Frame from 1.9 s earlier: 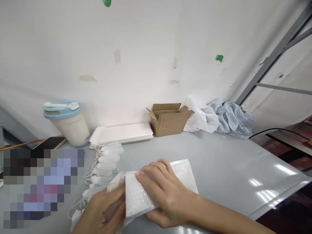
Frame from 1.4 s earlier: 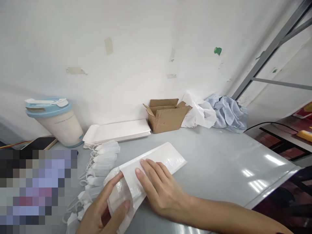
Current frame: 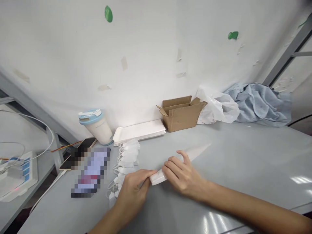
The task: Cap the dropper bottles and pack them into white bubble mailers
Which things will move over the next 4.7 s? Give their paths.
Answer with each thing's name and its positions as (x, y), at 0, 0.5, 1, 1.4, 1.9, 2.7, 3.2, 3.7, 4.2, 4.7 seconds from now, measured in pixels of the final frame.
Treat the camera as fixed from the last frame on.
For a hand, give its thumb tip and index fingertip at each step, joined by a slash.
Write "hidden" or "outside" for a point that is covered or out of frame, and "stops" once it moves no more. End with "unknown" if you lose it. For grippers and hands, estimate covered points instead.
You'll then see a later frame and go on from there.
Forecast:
white bubble mailer: (180, 164) (195, 145) (191, 136) (193, 135) stops
white bubble mailer: (139, 130) (139, 130) (139, 130) (139, 130) (139, 129) (147, 152) (161, 146) (184, 170) (194, 158) (194, 158)
translucent dropper bottle: hidden hidden hidden hidden hidden hidden hidden hidden (145, 158) (141, 149)
left hand: (151, 175)/(161, 177) (178, 145)/(179, 148) unknown
right hand: (169, 168)/(165, 171) (177, 148)/(181, 145) (184, 145)/(182, 140) (188, 143)/(183, 138) (194, 142)/(185, 135) (177, 152)/(168, 144) (183, 149)/(169, 140) (172, 187)/(157, 160) (179, 163)/(167, 146) (177, 160)/(167, 146)

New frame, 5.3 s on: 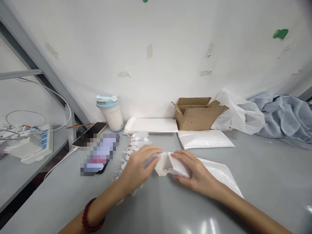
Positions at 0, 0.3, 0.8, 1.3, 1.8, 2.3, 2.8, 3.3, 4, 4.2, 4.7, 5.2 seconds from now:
white bubble mailer: (200, 172) (201, 173) (200, 171) (205, 176) (205, 168) (206, 169) (204, 169) (201, 168) (202, 176) (201, 173) (198, 173) (195, 181)
translucent dropper bottle: hidden (143, 144) (153, 145) (171, 169) hidden hidden hidden hidden hidden hidden hidden hidden
translucent dropper bottle: hidden hidden hidden (141, 136) (141, 136) (146, 135) (164, 159) (169, 162) hidden hidden hidden hidden
left hand: (157, 157)/(162, 152) (141, 139)/(141, 137) (140, 140)/(142, 145) (166, 168)/(169, 176) (133, 138)/(133, 137) (138, 137)/(137, 139) (153, 154)/(155, 159) (160, 162)/(164, 163) (166, 173)/(170, 188) (162, 167)/(168, 168) (166, 173)/(165, 185) (170, 186)/(158, 186)
right hand: (177, 174)/(170, 156) (177, 174)/(170, 155) (177, 171)/(173, 154) (185, 176)/(175, 158) (183, 165)/(177, 151) (182, 165)/(177, 151) (183, 168)/(176, 152) (186, 170)/(177, 154) (182, 180)/(172, 161) (184, 177)/(173, 159) (186, 179)/(175, 161) (186, 195)/(169, 176)

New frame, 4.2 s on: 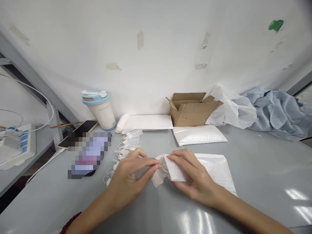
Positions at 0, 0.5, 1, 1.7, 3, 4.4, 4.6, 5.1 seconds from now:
white bubble mailer: (196, 171) (192, 172) (190, 179) (193, 165) (208, 133) (205, 130) stops
left hand: (156, 166)/(162, 167) (160, 172)/(159, 185) (164, 185)/(152, 186) (159, 162)/(160, 175) unknown
right hand: (178, 175)/(167, 157) (180, 177)/(169, 160) (181, 193)/(162, 175) (179, 169)/(168, 161) (197, 146)/(197, 139) (191, 149)/(192, 148) (190, 149)/(190, 148) (188, 150)/(189, 149)

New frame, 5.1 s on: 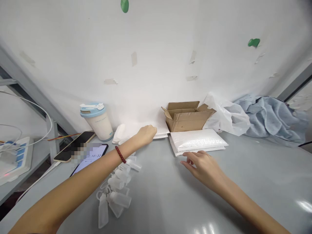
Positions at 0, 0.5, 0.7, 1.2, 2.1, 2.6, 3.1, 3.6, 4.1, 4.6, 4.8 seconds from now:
white bubble mailer: (140, 127) (140, 122) (143, 138) (168, 151) (180, 174) (183, 175) (182, 173) (182, 171) (181, 170) (181, 172) (182, 168)
translucent dropper bottle: hidden hidden hidden hidden (130, 145) (130, 147) (154, 169) hidden hidden hidden hidden
translucent dropper bottle: (135, 166) (135, 166) (135, 166) (135, 166) (135, 166) (135, 166) (135, 165) (136, 165) (132, 154) (142, 159) (143, 156)
right hand: (184, 160)/(185, 159) (184, 158)/(181, 152) (183, 166)/(177, 155) (190, 162)/(185, 167) (182, 178)/(168, 167) (180, 177)/(168, 163) (180, 177)/(169, 161) (179, 174)/(170, 159) stops

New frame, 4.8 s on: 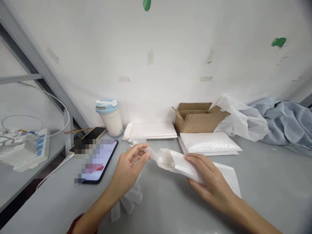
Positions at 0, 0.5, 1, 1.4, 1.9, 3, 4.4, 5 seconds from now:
white bubble mailer: (200, 170) (198, 175) (200, 177) (202, 176) (198, 172) (190, 173) (185, 192) (189, 190)
translucent dropper bottle: hidden (141, 141) (141, 141) (139, 141) (163, 159) (174, 171) hidden hidden
left hand: (150, 154)/(151, 149) (158, 174)/(166, 173) (152, 160)/(160, 159) (139, 136)/(142, 134) (155, 159)/(156, 155) (149, 164)/(154, 164) (171, 192)/(167, 209) (170, 189)/(163, 214)
right hand: (194, 177)/(185, 160) (192, 181)/(180, 166) (190, 182)/(180, 165) (192, 178)/(182, 162) (191, 177)/(182, 160) (199, 182)/(185, 164) (196, 196)/(179, 181) (180, 192)/(167, 177)

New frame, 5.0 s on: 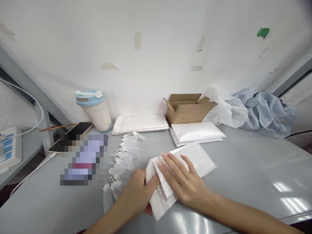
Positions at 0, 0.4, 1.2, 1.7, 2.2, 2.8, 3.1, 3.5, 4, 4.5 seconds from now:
white bubble mailer: (180, 174) (186, 170) (199, 168) (206, 130) (202, 127) stops
white bubble mailer: (141, 124) (141, 124) (141, 124) (141, 124) (141, 124) (141, 124) (141, 124) (142, 122) (147, 123) (159, 158)
left hand: (162, 175)/(156, 198) (159, 167)/(157, 188) (164, 183)/(173, 180) (180, 136)/(179, 141) (167, 126)/(164, 128) (150, 125)/(149, 125) (147, 124)/(149, 123) (148, 126)/(149, 126) (142, 129)/(152, 122) (169, 195)/(177, 189)
right hand: (171, 177)/(160, 165) (176, 176)/(166, 168) (185, 187)/(174, 187) (189, 149)/(187, 144) (205, 135)/(200, 134) (196, 141)/(192, 140) (192, 143)/(189, 142) (191, 144)/(187, 144) (187, 151)/(190, 134) (177, 197)/(170, 150)

